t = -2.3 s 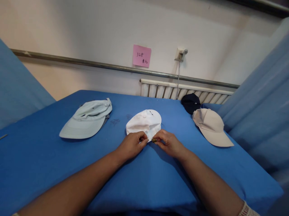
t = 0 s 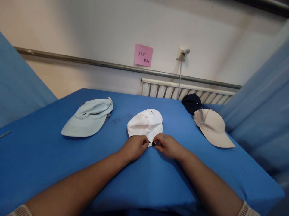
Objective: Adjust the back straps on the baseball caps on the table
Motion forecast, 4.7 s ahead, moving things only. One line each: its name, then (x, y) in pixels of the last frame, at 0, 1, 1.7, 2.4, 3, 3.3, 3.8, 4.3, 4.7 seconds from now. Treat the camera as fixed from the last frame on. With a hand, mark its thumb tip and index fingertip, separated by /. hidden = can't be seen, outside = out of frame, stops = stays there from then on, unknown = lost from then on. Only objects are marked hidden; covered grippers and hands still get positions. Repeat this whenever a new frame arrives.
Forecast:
left hand: (148, 144)/(149, 146) (151, 142)/(150, 145) (153, 141)/(153, 142) (152, 142)/(152, 143) (151, 142)/(151, 143) (151, 141)/(149, 143) (151, 140)/(151, 140) (150, 141)/(151, 141) (157, 150)/(155, 146)
right hand: (157, 148)/(154, 144) (157, 145)/(153, 144) (155, 144)/(154, 142) (154, 144)/(154, 142) (156, 144)/(154, 141) (155, 143)/(154, 140) (156, 141)/(156, 138) (153, 144)/(153, 142) (156, 138)/(156, 135)

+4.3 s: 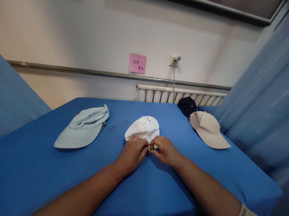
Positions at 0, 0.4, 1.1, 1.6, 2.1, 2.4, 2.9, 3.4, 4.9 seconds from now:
white baseball cap with black logo: (143, 130) (144, 128) (137, 123) (138, 122) (141, 120) (140, 120) (140, 122) stops
left hand: (147, 148)/(148, 148) (155, 157)/(153, 152) (138, 137)/(137, 138) (134, 135)/(134, 133) (135, 135)/(136, 132) (137, 136)/(137, 132) (139, 137)/(139, 135) (140, 139)/(140, 138) (142, 140)/(143, 136)
right hand: (151, 151)/(150, 148) (153, 144)/(153, 141) (138, 141)/(136, 134) (153, 133)/(153, 133) (148, 132)/(150, 132) (148, 133)/(150, 132) (143, 140)/(143, 135) (144, 138)/(144, 136) (145, 136)/(145, 139)

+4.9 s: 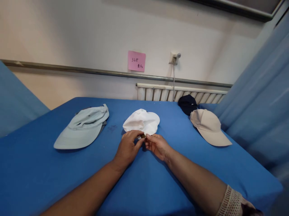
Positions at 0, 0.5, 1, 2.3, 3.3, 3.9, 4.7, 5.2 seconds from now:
left hand: (143, 139)/(144, 135) (144, 140)/(145, 138) (144, 140)/(145, 138) (145, 140)/(145, 137) (142, 138)/(144, 139) (144, 140)/(145, 141) (143, 138)/(144, 139) (143, 140)/(144, 141)

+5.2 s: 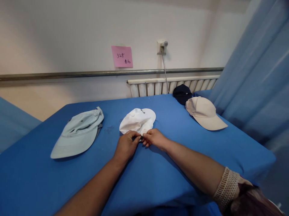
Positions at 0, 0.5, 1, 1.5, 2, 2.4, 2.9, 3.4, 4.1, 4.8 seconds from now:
left hand: (140, 137)/(141, 138) (140, 136)/(141, 137) (143, 136)/(140, 136) (143, 136)/(141, 133) (142, 135)/(138, 130) (143, 135)/(140, 132) (143, 135)/(139, 129) (143, 135)/(139, 130) (143, 136)/(143, 132) (144, 136)/(143, 134)

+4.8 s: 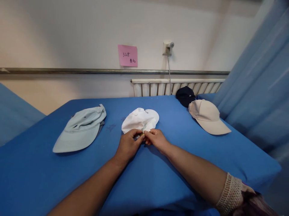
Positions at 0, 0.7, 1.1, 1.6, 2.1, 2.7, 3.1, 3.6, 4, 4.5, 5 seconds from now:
white baseball cap with black logo: (140, 121) (140, 121) (141, 122) (142, 124) (144, 127) (145, 126) (141, 126) (134, 125) (133, 125) (130, 123) (129, 124)
left hand: (145, 135)/(144, 134) (144, 136)/(144, 132) (127, 127)/(125, 123) (128, 127)/(128, 129) (135, 130)/(135, 132) (136, 132)/(134, 132) (126, 128)/(126, 129) (110, 123)/(110, 123) (119, 131)/(115, 136) (111, 132)/(109, 129) (104, 132)/(102, 129)
right hand: (142, 131)/(144, 137) (143, 131)/(145, 134) (148, 136)/(147, 135) (155, 130)/(157, 136) (150, 128)/(155, 132) (150, 128)/(155, 132) (151, 127)/(155, 133) (155, 125)/(154, 124) (155, 126)/(154, 126) (154, 128)/(153, 128) (156, 124)/(157, 122)

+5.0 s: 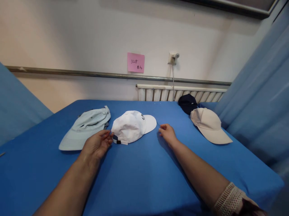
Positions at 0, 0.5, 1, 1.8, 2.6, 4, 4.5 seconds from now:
white baseball cap with black logo: (133, 127) (131, 126) (134, 133) (134, 136) (131, 139) hidden hidden
left hand: (110, 132)/(107, 130) (128, 142)/(129, 138) (131, 136)/(127, 136) (122, 124)/(120, 127) (116, 124)/(116, 127) (131, 134)/(132, 135) (133, 136)/(133, 138)
right hand: (159, 129)/(159, 127) (152, 120)/(154, 122) (156, 141)/(159, 144) (154, 137)/(156, 140) (151, 142)/(152, 150) unknown

